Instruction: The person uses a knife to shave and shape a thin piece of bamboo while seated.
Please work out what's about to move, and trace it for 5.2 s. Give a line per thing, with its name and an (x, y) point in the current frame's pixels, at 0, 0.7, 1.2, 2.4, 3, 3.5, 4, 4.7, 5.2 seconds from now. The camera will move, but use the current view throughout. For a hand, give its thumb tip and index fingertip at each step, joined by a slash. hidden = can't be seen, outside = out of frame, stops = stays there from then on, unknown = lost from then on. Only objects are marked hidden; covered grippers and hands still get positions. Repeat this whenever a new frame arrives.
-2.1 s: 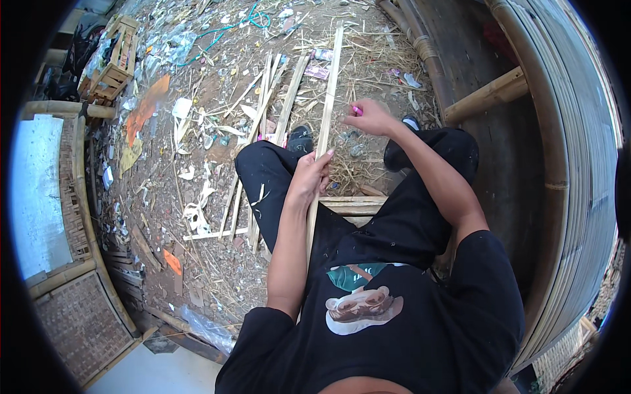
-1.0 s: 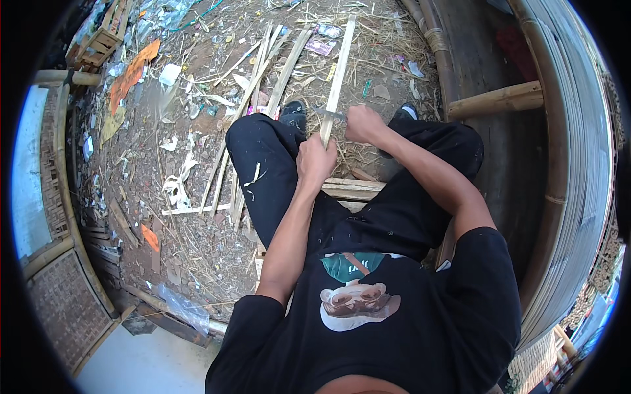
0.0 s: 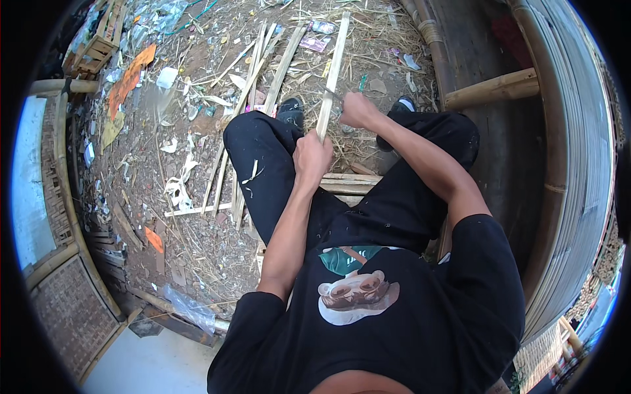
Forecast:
pink-handled knife: (341, 99) (334, 110) (336, 108) (338, 94) (347, 71) (351, 73) (350, 84) (346, 78) (350, 77)
left hand: (326, 134)/(318, 140) (324, 138)/(317, 143) (324, 137)/(316, 141) (322, 151)/(311, 157) (331, 142)/(328, 158) (331, 146)/(328, 156) (337, 149)/(332, 157) (337, 151)/(328, 159) (339, 151)/(325, 159)
right hand: (345, 114)/(350, 111) (339, 118)/(344, 115) (340, 123)/(345, 119) (335, 87)/(340, 91) (346, 55)/(347, 71) (350, 69)/(355, 79) (349, 82)/(356, 98) (345, 74)/(349, 86) (348, 76)/(352, 91)

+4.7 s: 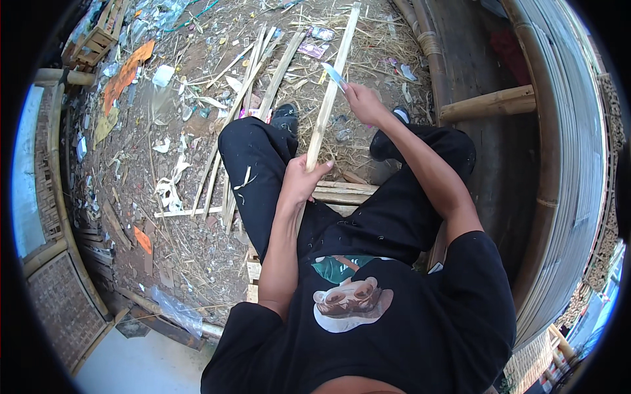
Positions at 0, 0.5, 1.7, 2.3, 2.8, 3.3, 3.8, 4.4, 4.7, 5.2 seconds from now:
pink-handled knife: (344, 86) (349, 85) (353, 82) (347, 97) (356, 87) (328, 106) (353, 87) (360, 90) (349, 92) (355, 86)
left hand: (332, 159)/(323, 167) (334, 159)/(320, 167) (337, 163)/(321, 167) (335, 162)/(321, 165) (337, 161)/(320, 166) (334, 162)/(320, 164) (338, 159)/(321, 164) (332, 156)/(325, 164) (324, 151)/(319, 163) (321, 146)/(314, 162)
right hand: (343, 82)/(347, 95) (347, 84)/(349, 100) (352, 79)/(354, 93) (348, 94)/(353, 113) (356, 78)/(357, 98) (329, 102)/(337, 117) (341, 88)/(348, 96) (343, 94)/(346, 102) (335, 98)/(335, 102) (356, 83)/(357, 99)

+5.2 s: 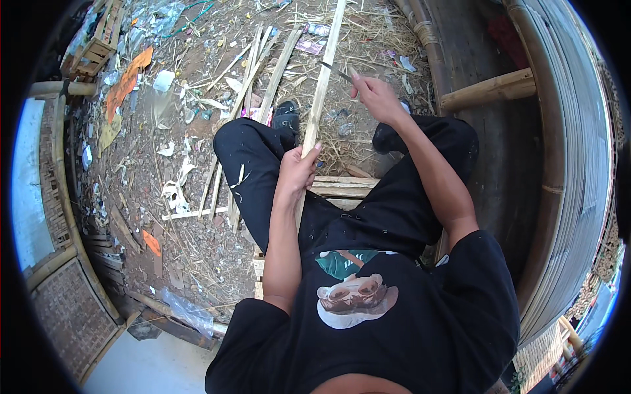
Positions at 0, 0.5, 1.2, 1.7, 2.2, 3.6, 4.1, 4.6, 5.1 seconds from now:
long flat bamboo strip: (313, 126) (311, 130) (312, 128) (313, 129) (313, 129) (308, 111) (319, 118) (310, 126) (316, 125)
pink-handled knife: (351, 80) (318, 116) (338, 76) (331, 84) (336, 78) (318, 114) (346, 76) (329, 94) (346, 61)
left hand: (320, 141)/(314, 157) (325, 148)/(318, 155) (327, 149)/(318, 158) (327, 152)/(320, 158) (328, 152)/(315, 161) (314, 137)/(315, 139) (322, 150)/(317, 128) (313, 152)/(305, 125) (313, 156)/(308, 127)
right hand: (352, 76)/(354, 93) (319, 115)/(332, 121) (340, 73)/(347, 85) (331, 85)/(337, 93) (336, 79)/(342, 89) (304, 110)/(318, 121) (349, 82)/(354, 82) (336, 95)/(335, 94) (349, 70)/(351, 70)

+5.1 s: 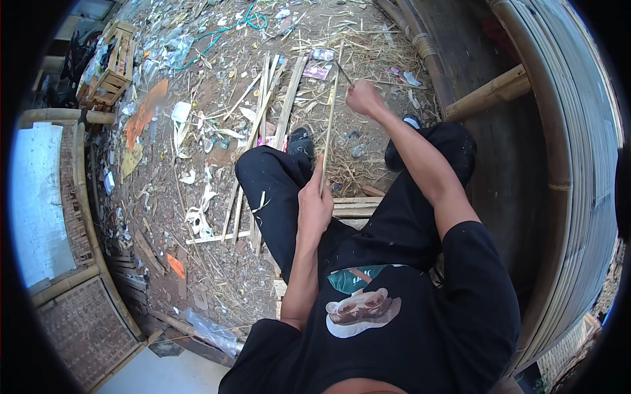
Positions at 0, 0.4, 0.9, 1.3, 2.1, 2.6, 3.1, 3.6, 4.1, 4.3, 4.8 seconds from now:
pink-handled knife: (351, 84) (340, 99) (356, 76) (359, 69) (348, 72) (345, 86) (350, 61) (340, 84) (352, 73) stops
left hand: (325, 179)/(319, 152) (324, 181)/(318, 154) (326, 176)/(320, 156) (322, 167)/(328, 182) (330, 168)/(332, 181) (338, 170)/(335, 180) (340, 170)/(339, 180) (336, 169)/(334, 178) (335, 167)/(335, 178) (339, 170)/(338, 180) (341, 177)/(337, 185)
right hand: (356, 93)/(357, 92) (346, 107)/(348, 105) (353, 81)/(360, 85) (354, 60)/(354, 70) (345, 66)/(352, 78) (344, 82)/(351, 103) (348, 50)/(354, 66) (339, 76)/(350, 95) (351, 77)/(357, 76) (351, 79)/(360, 79) (360, 76)/(359, 77)

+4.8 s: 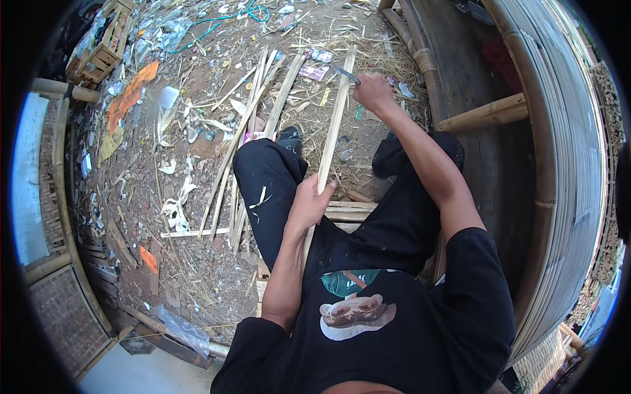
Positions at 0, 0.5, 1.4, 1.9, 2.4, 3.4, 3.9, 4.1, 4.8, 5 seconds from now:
long flat bamboo strip: (327, 156) (343, 159) (327, 159) (328, 157) (328, 157) (333, 162) (330, 160) (333, 157) (323, 156) (323, 154)
pink-handled knife: (357, 80) (377, 68) (373, 75) (361, 84) (369, 66) (367, 70) (356, 84) (370, 73) (361, 75) (368, 70)
left hand: (334, 181)/(329, 189) (347, 190)/(342, 196) (334, 183)/(330, 190) (336, 179)/(332, 186) (327, 193)/(325, 201) (329, 196)/(323, 198) (326, 192)/(318, 198) (327, 193)/(319, 200) (327, 189)/(320, 198) (324, 188)/(321, 199)
right hand: (360, 82)/(359, 83) (370, 77)/(373, 76) (375, 86)/(376, 84) (340, 81)/(348, 93) (370, 65)/(371, 69) (364, 65)/(368, 74) (354, 76)/(358, 90) (366, 64)/(369, 77) (363, 71)/(365, 84) (368, 68)/(370, 83)

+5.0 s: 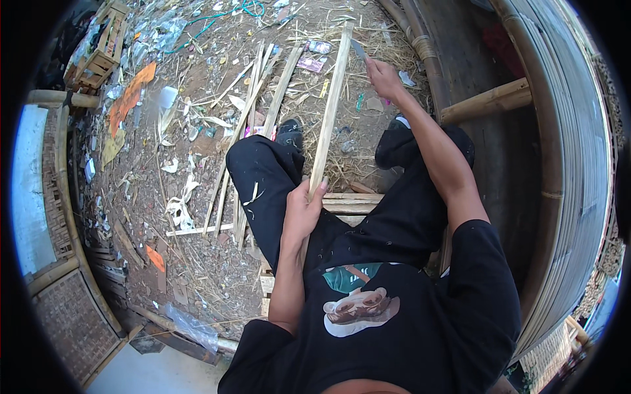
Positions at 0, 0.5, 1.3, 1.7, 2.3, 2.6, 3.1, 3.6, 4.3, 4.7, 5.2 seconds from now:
pink-handled knife: (366, 59) (367, 48) (363, 57) (368, 43) (358, 53) (368, 48) (355, 52) (358, 44) (361, 54) (368, 41) (341, 72)
right hand: (366, 57)/(368, 72) (368, 42)/(369, 52) (362, 52)/(368, 70) (371, 36)/(372, 49) (357, 49)/(365, 66) (364, 44)/(366, 61) (355, 47)/(362, 65) (362, 42)/(364, 51) (360, 50)/(368, 67) (368, 36)/(368, 52) (348, 60)/(356, 79)

